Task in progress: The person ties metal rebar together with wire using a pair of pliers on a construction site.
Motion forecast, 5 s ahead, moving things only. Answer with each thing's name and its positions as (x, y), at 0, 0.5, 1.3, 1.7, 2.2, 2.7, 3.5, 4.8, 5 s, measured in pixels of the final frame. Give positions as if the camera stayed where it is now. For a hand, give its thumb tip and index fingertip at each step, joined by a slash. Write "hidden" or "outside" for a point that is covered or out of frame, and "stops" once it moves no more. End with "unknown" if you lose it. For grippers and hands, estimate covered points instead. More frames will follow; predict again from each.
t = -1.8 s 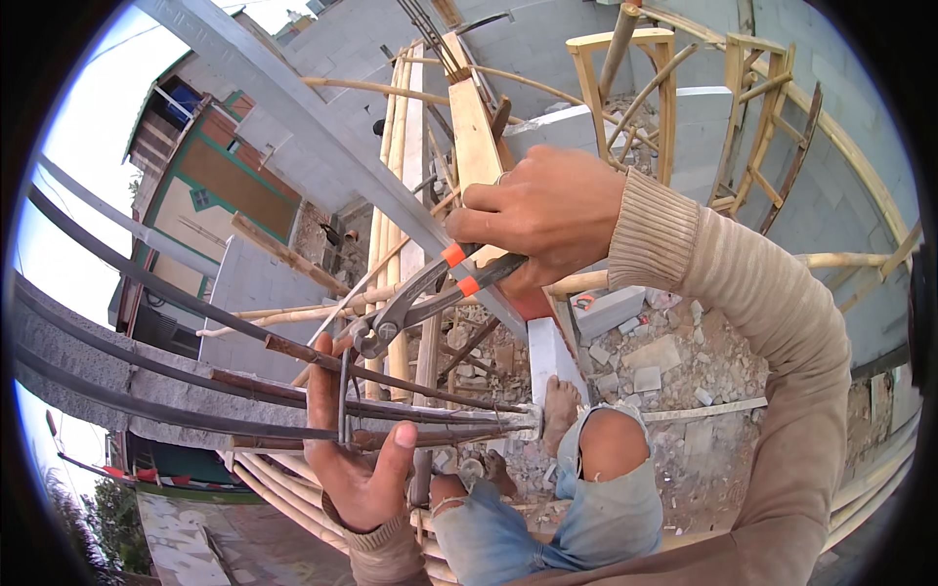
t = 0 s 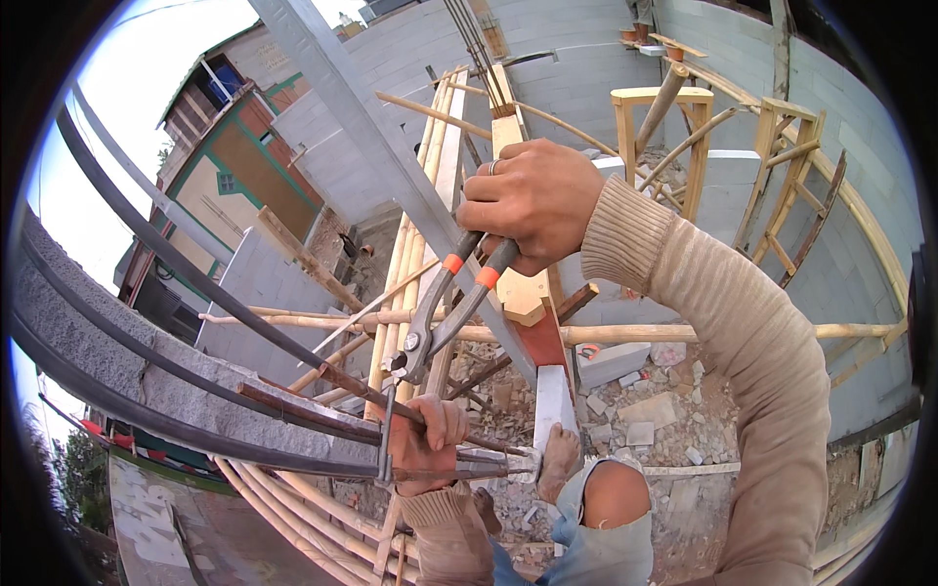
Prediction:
pliers with black and orange handles: (451, 303) (481, 320) (503, 333) (474, 335) (466, 329) (468, 332) (468, 335) (693, 407) (747, 497)
left hand: (364, 410)/(429, 446) (365, 401)/(432, 440) (381, 410)/(447, 439) (371, 403)/(441, 437) (339, 402)/(418, 442) (324, 407)/(409, 442) (334, 396)/(413, 433) (426, 412)/(462, 371) (474, 474)/(456, 430)
right hand: (503, 239)/(487, 217) (558, 300)/(552, 244) (562, 320)/(559, 289) (528, 285)/(495, 255) (509, 321)/(538, 286) (572, 333)/(560, 282) (550, 321)/(583, 303) (690, 421)/(681, 436) (730, 509)/(728, 519)

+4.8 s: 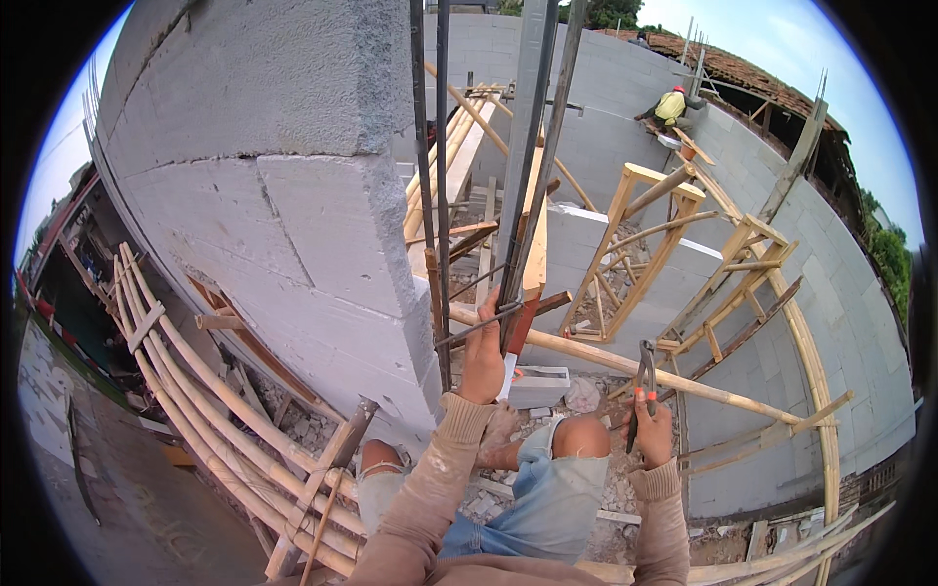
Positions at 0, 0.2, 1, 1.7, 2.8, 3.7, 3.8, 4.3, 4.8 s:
pliers with black and orange handles: (645, 388) (666, 493) (629, 546) (594, 585) hidden hidden hidden hidden hidden
left hand: (486, 311)/(508, 297) (516, 365)/(499, 335) (483, 352)/(460, 322) (457, 371)/(443, 351) (407, 387)/(418, 384) (419, 402)/(426, 372) (425, 403)/(435, 373) (403, 400)/(409, 378) (354, 356)/(351, 334)
right hand: (643, 396)/(630, 412) (651, 499)/(647, 512) (600, 566)/(611, 576) (623, 562)/(634, 566) (457, 265)/(419, 322) (495, 280)/(459, 346) (496, 284)/(453, 349) (495, 302)/(445, 344) (499, 323)/(444, 312)

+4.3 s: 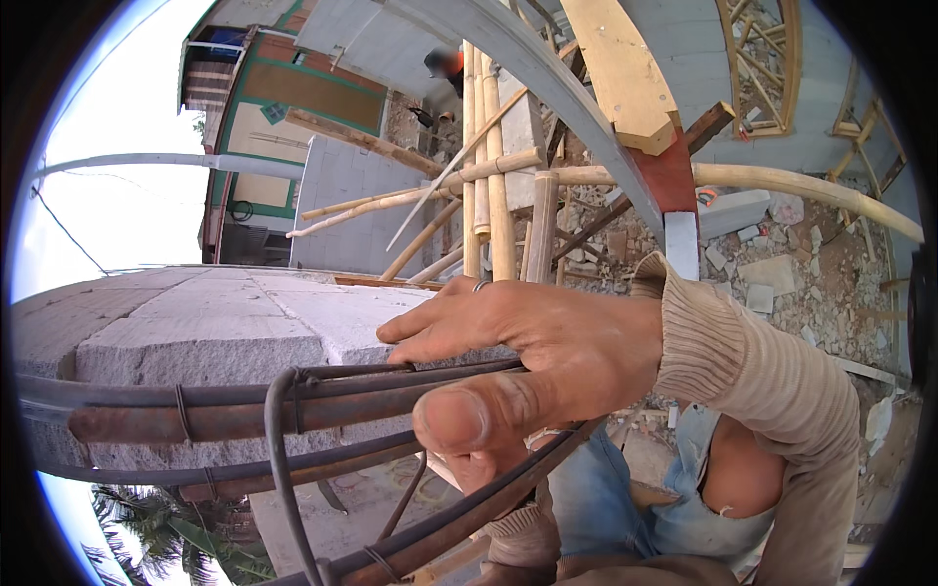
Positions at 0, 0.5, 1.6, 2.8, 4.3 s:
left hand: (464, 457)/(472, 415) (371, 439)/(375, 389) (322, 446)/(336, 370) (328, 449)/(330, 380) (477, 422)/(480, 343)
right hand: (434, 394)/(453, 414) (438, 474)/(404, 386) (298, 301)/(346, 345) (346, 257)/(358, 287) (663, 458)/(582, 252)

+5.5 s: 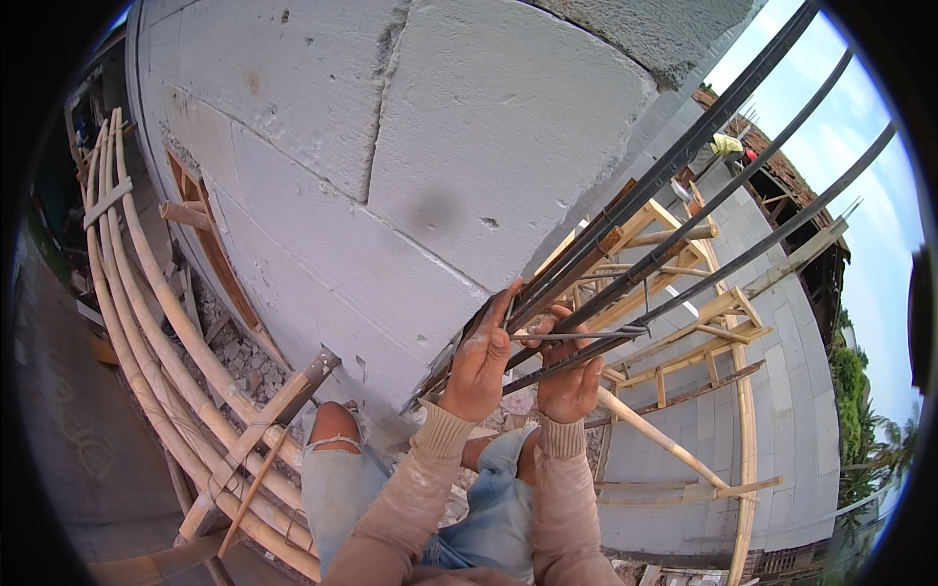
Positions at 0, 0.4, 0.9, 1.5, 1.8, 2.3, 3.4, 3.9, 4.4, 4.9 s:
square steel rebar stirrup: hidden hidden hidden hidden hidden hidden hidden hidden (721, 403) (774, 456)
left hand: (503, 330)/(508, 286) (488, 322)/(503, 282) (465, 317)/(493, 274) (483, 335)/(470, 311) (480, 335)/(466, 320) (486, 338)/(477, 329) (295, 528)/(282, 520) (279, 506)/(274, 495) (683, 478)/(712, 433) unknown
right hand: (604, 360)/(564, 306) (616, 359)/(579, 301) (607, 357)/(563, 294) (518, 289)/(495, 268) (467, 309)/(455, 296) (478, 309)/(470, 304) (623, 391)/(610, 392) (533, 425)/(528, 427) (686, 440)/(689, 360) (771, 464)/(767, 437)

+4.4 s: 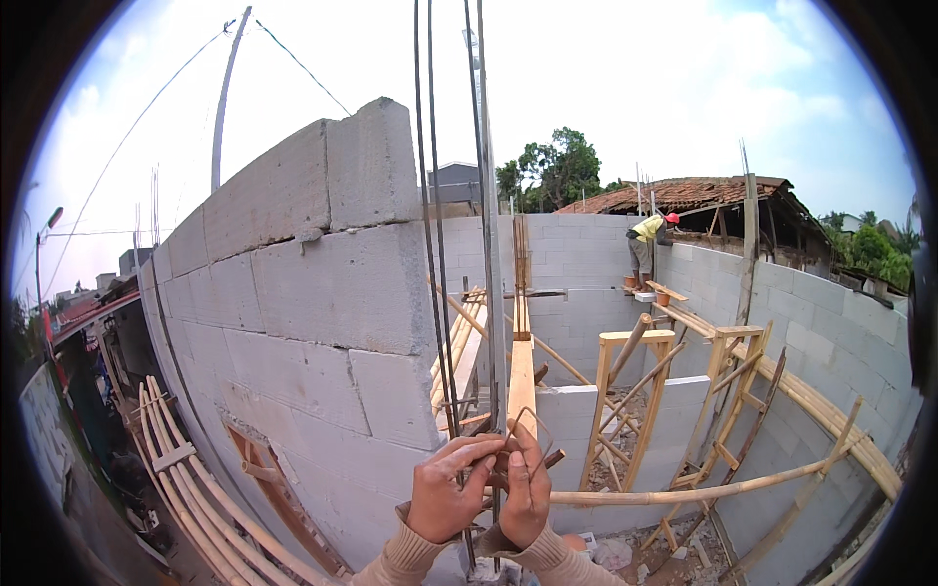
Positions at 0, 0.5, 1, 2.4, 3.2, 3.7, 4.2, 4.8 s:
square steel rebar stirrup: (516, 431) (697, 425) (733, 387) hidden hidden hidden hidden hidden
left hand: (495, 463)/(493, 440) (497, 113)/(416, 80) (477, 72)/(453, 84) unknown
right hand: (517, 455)/(514, 426) (692, 432)/(679, 421) (738, 389)/(720, 387) outside outside outside outside outside

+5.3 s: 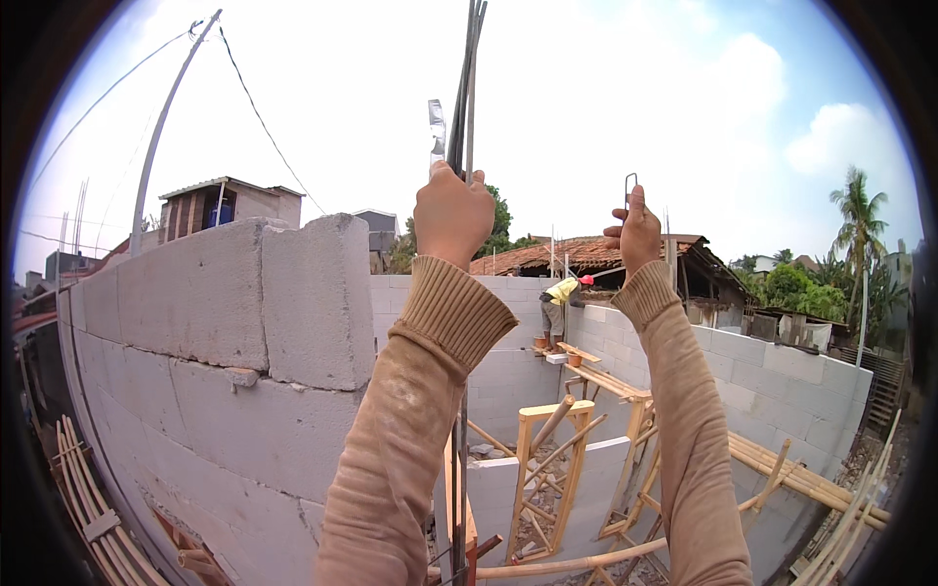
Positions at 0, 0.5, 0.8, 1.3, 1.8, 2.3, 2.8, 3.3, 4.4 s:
square steel rebar stirrup: (632, 198) outside outside (463, 80) (445, 166) (432, 166) (422, 179) (415, 187) (425, 185)
left hand: (476, 179)/(445, 181) (491, 184)/(465, 195) (490, 183)/(464, 191) (495, 195)/(450, 195) (456, 231)/(413, 223) (415, 261)/(400, 229) (412, 236)/(385, 227) (395, 234)/(377, 201) (387, 201)/(365, 165)
right hand: (638, 194)/(621, 211) outside outside (450, 71)/(469, 79) (438, 157)/(443, 163) (438, 159)/(433, 160) (427, 164)/(427, 176) (432, 162)/(422, 167) (487, 198)/(439, 230)

